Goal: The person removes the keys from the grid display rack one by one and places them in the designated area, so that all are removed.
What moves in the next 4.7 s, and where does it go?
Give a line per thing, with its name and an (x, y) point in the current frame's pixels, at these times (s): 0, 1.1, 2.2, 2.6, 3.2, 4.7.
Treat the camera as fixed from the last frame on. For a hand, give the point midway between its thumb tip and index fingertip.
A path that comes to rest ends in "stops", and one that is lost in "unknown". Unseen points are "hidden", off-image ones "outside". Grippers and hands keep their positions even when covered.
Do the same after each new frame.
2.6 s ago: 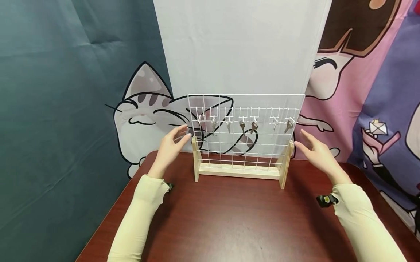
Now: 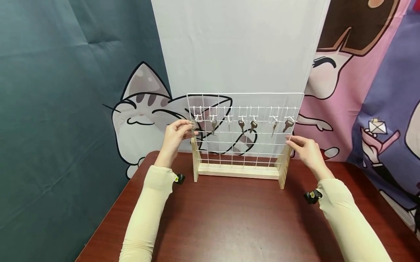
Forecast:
small metal key with ring: (194, 127) (178, 155) (179, 171) (181, 174) (180, 187) (185, 193)
left hand: (191, 124) (176, 151) (176, 168) (178, 175) (178, 183) (183, 191)

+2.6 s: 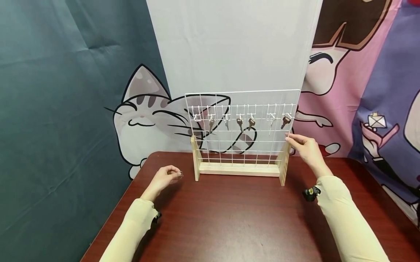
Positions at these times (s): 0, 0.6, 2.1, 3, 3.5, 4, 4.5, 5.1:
small metal key with ring: (181, 173) (180, 186) (186, 192) stops
left hand: (179, 175) (179, 182) (184, 190) (183, 189) (184, 184) (187, 166) (196, 149) (208, 127)

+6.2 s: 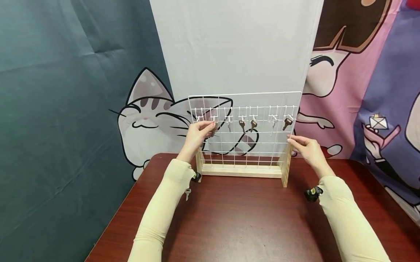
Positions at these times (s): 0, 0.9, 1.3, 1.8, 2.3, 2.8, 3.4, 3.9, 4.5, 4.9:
small metal key with ring: (215, 129) (213, 129) (213, 138) (200, 153) (198, 167) (198, 181) (199, 190) (199, 193) stops
left hand: (215, 124) (214, 125) (211, 136) (201, 148) (196, 163) (196, 177) (198, 186) (198, 190) stops

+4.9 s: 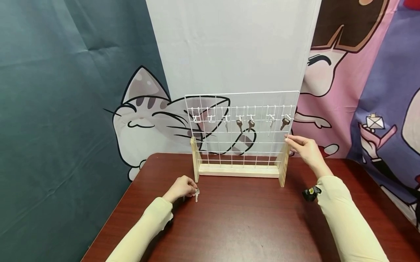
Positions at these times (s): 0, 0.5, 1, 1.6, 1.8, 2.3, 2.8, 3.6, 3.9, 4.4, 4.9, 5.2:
left hand: (196, 192) (195, 193) (193, 192) (196, 189) (196, 188) (200, 175) (212, 155) (223, 125) (225, 123) (227, 123) stops

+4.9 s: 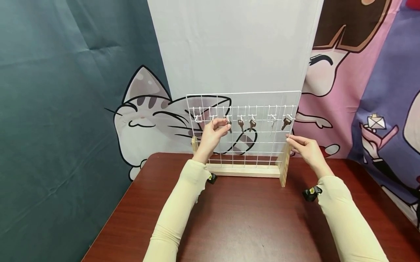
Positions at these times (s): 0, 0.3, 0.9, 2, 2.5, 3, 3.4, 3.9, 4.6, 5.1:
silver key with ring: (230, 126) (231, 128) (228, 130) (224, 140) (222, 148) (218, 156) (216, 162) (213, 168) (213, 177) (214, 180)
left hand: (229, 123) (231, 124) (229, 124) (225, 133) (223, 142) (218, 152) (216, 159) (213, 166) (211, 174) (213, 177)

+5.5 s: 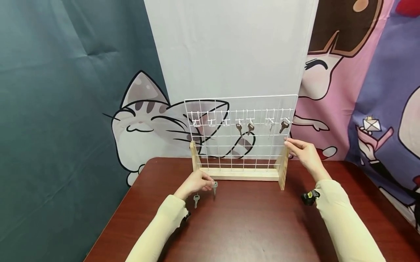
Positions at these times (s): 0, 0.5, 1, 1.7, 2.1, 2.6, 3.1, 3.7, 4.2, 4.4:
silver key with ring: (215, 187) (215, 190) (216, 193) (217, 196) stops
left hand: (214, 184) (214, 188) (216, 191) (215, 193) (216, 193) (214, 193) (216, 196) (214, 195) (202, 177) (201, 178)

